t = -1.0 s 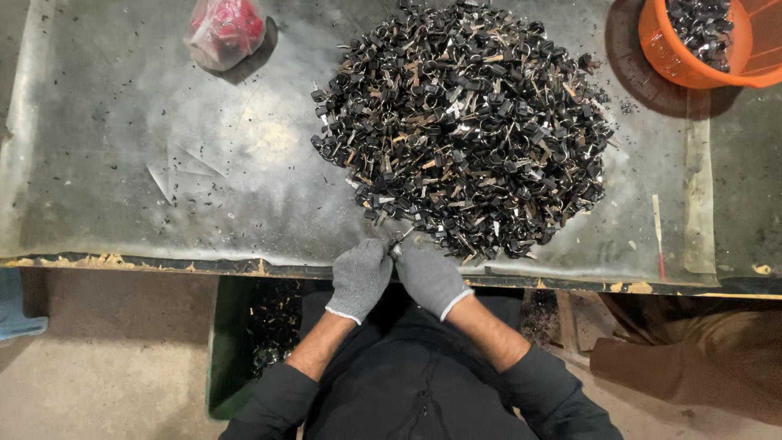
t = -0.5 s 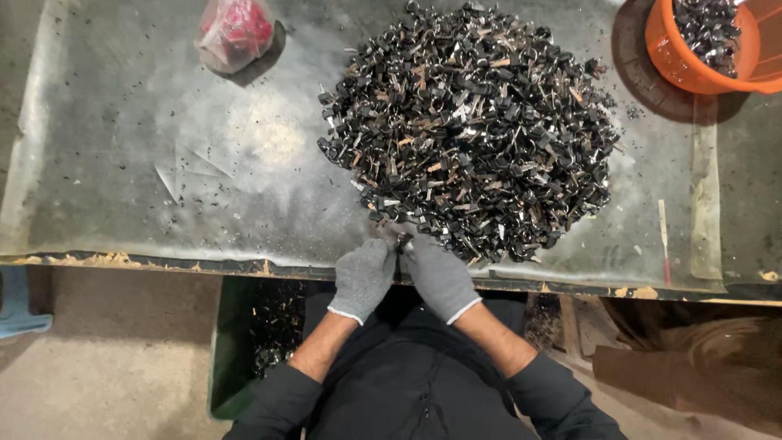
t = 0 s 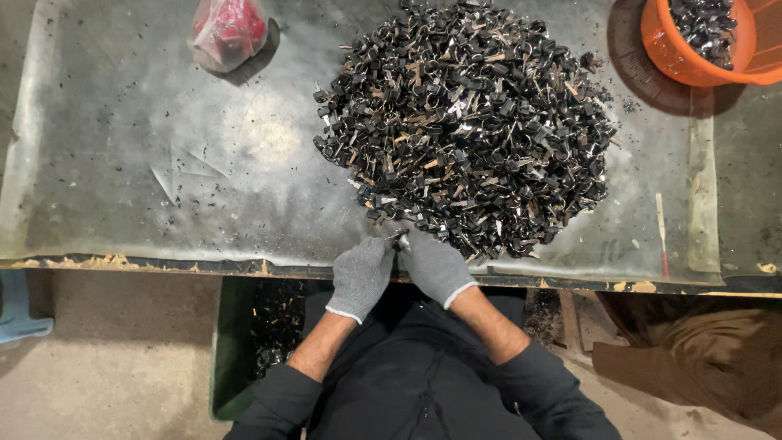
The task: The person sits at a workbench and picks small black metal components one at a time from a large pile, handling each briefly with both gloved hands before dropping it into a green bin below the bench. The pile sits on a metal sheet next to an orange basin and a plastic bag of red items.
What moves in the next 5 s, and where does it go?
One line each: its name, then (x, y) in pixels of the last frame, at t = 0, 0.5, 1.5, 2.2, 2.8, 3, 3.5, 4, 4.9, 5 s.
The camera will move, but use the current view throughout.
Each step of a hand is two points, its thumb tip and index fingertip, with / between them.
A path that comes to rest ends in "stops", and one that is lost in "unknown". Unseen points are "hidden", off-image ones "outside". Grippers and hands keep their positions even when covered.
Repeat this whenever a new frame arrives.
small black metal component: hidden hidden hidden hidden (409, 237) (404, 240) (399, 230) (402, 230) (399, 228) (396, 227)
left hand: (390, 253)/(385, 250) (387, 255)/(382, 256) (374, 252)/(370, 252) (369, 222)/(368, 212) (402, 249)/(404, 229) (393, 248)/(390, 224) (388, 245)/(390, 235) (391, 246)/(395, 226) (387, 247)/(391, 229) (385, 248)/(390, 227)
right hand: (404, 252)/(410, 229) (399, 259)/(405, 240) (402, 257)/(405, 226) (403, 264)/(414, 251) (423, 263)/(427, 248) (412, 260)/(419, 243) (404, 252)/(414, 235) (413, 251)/(417, 242) (408, 248)/(415, 232) (409, 252)/(416, 231)

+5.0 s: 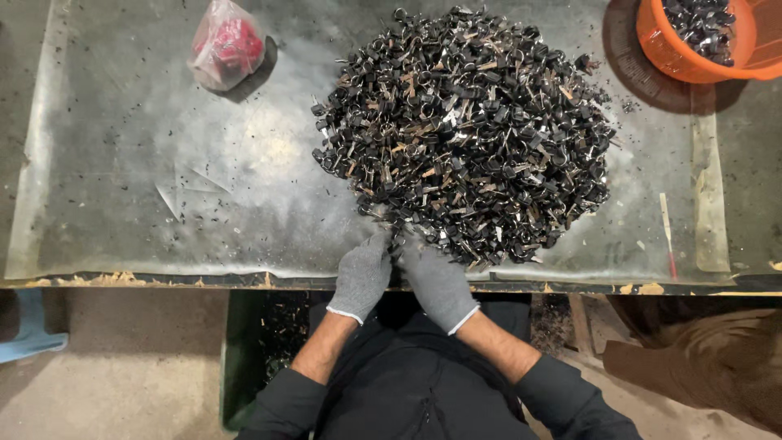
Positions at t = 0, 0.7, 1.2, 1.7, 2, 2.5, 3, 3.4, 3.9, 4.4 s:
small black metal component: hidden hidden hidden (397, 244) (413, 244) (400, 238) stops
left hand: (386, 258)/(390, 237) (388, 258)/(387, 252) (388, 261)/(397, 240) (383, 244)/(382, 219) (398, 250)/(397, 225) (389, 256)/(392, 243) (390, 253)/(394, 243) (391, 253)/(396, 244) (390, 257)/(395, 246) (386, 258)/(396, 238)
right hand: (409, 262)/(416, 240) (404, 261)/(409, 235) (410, 265)/(414, 251) (400, 289)/(400, 265) (414, 269)/(426, 256) (406, 260)/(412, 244) (415, 257)/(417, 245) (415, 255)/(420, 246) (414, 257)/(419, 247) (408, 262)/(411, 253)

